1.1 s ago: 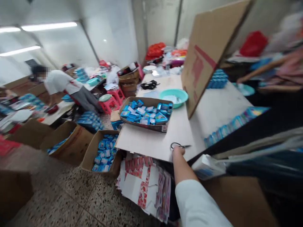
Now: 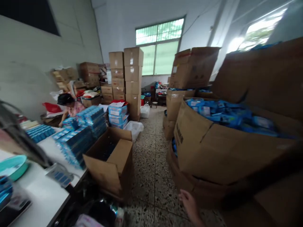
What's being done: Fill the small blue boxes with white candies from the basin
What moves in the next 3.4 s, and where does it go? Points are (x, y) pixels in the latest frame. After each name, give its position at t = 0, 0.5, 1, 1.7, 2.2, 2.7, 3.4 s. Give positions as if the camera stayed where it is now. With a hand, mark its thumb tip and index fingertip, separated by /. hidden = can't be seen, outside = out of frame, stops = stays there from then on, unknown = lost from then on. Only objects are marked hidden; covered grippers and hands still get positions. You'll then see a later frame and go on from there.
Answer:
small thin plastic scrap: hidden (168, 177) (165, 138) (156, 115) (156, 107) (161, 100) (160, 94)
right hand: (177, 190)/(177, 190) (170, 171)/(170, 176) (166, 134)/(165, 139) (156, 115)/(155, 115) (157, 106)/(157, 106) (161, 100)/(161, 100) (160, 94)/(160, 95)

